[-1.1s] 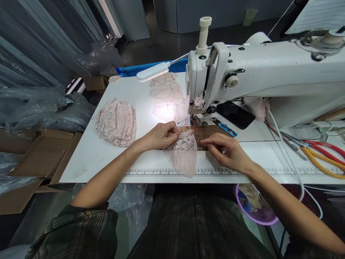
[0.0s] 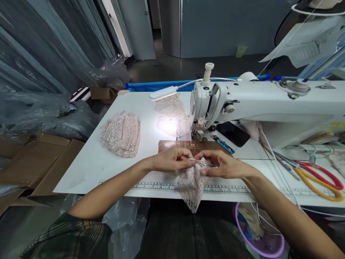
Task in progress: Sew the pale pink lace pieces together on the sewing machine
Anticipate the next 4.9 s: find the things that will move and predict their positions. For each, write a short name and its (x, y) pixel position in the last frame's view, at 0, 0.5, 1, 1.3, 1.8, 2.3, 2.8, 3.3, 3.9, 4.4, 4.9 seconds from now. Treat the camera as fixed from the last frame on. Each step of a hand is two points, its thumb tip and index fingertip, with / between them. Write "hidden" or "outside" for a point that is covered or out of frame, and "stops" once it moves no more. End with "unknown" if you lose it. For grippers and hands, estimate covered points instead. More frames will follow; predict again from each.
pale pink lace piece: (191, 183) (202, 154) (189, 162) (156, 159) (148, 147) (141, 139) stops
pale pink lace piece: (122, 134) (122, 134) (122, 134) (122, 134) (122, 137) (168, 160) (185, 162) (183, 159) (188, 160) (192, 161) (186, 169)
left hand: (198, 165)/(191, 170) (183, 143)/(183, 142) (175, 160)/(179, 164) (132, 141)/(133, 133) (108, 117)/(110, 119) (143, 131)/(136, 118) (133, 129)/(129, 114) (158, 145)/(159, 139) (182, 144)/(180, 145) (191, 153)/(186, 152) (190, 154)/(187, 151)
right hand: (200, 175)/(194, 168) (202, 141)/(202, 142) (193, 153)/(190, 150) (161, 155)/(161, 149) (144, 159)/(143, 149) (162, 156)/(162, 155) (187, 153)/(181, 151) (190, 150)/(190, 153) (197, 143)/(202, 153) (197, 164)/(187, 158) (192, 167)/(188, 166)

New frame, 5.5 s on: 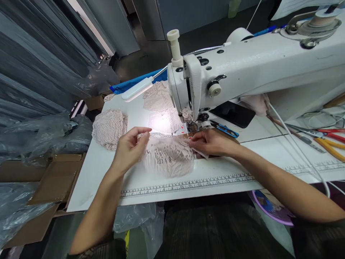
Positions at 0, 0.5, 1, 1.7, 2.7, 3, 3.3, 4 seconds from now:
pale pink lace piece: (169, 155) (171, 150) (176, 148) (169, 147) (174, 147) stops
left hand: (152, 136)/(153, 132) (182, 117)/(184, 114) (189, 168)/(189, 139) (183, 153)/(187, 149) (185, 150)/(186, 151) (186, 150)/(188, 149) (185, 150)/(188, 149) (187, 151)/(186, 139)
right hand: (190, 147)/(190, 150) (192, 137)/(194, 140) (192, 137)/(194, 138) (187, 149)/(185, 149) (197, 141)/(187, 135) (197, 141)/(186, 135) (197, 141)/(187, 135) (198, 147)/(188, 144)

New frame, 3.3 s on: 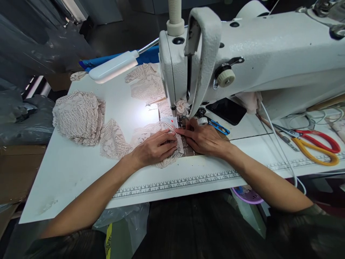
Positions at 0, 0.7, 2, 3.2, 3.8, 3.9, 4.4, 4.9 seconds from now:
left hand: (175, 148)/(178, 147) (176, 149)/(176, 136) (176, 148)/(178, 135) (175, 147)/(176, 135) (178, 147)/(176, 132) stops
right hand: (188, 138)/(177, 131) (188, 145)/(178, 141) stops

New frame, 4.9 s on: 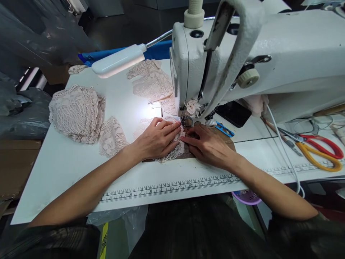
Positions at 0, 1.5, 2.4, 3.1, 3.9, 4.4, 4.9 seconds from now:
pale pink lace piece: (163, 139) (163, 139) (163, 138) (163, 134) (162, 129) (161, 130) (159, 130)
left hand: (178, 143)/(182, 131) (180, 144)/(182, 132) (181, 141)/(182, 129) (181, 134)/(180, 125) (182, 140)/(183, 139) (182, 135)/(182, 136) (183, 140)/(184, 141)
right hand: (190, 145)/(182, 141) (190, 144)/(180, 142) (191, 142)/(181, 139) (189, 137)/(183, 131) (199, 126)/(194, 126) (197, 129)/(189, 128) (193, 134)/(184, 128)

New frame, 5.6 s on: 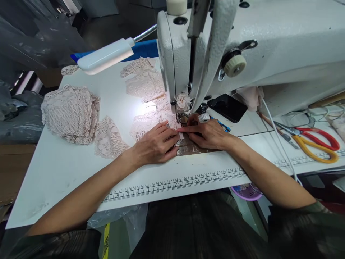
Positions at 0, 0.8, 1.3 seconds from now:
left hand: (177, 147)/(180, 141) (177, 146)/(180, 136) (176, 143)/(178, 132)

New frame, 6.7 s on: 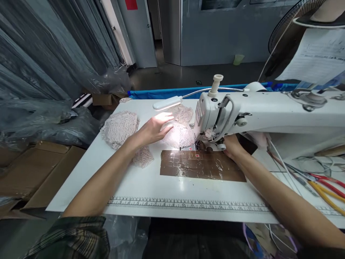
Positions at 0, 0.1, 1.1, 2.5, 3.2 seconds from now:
pale pink lace piece: (142, 156) (142, 156) (150, 157) (212, 166) (217, 164)
left hand: (172, 129)/(176, 121) (155, 129)/(159, 117) (155, 162)/(153, 165) (192, 152)/(189, 152) (194, 171)/(201, 167)

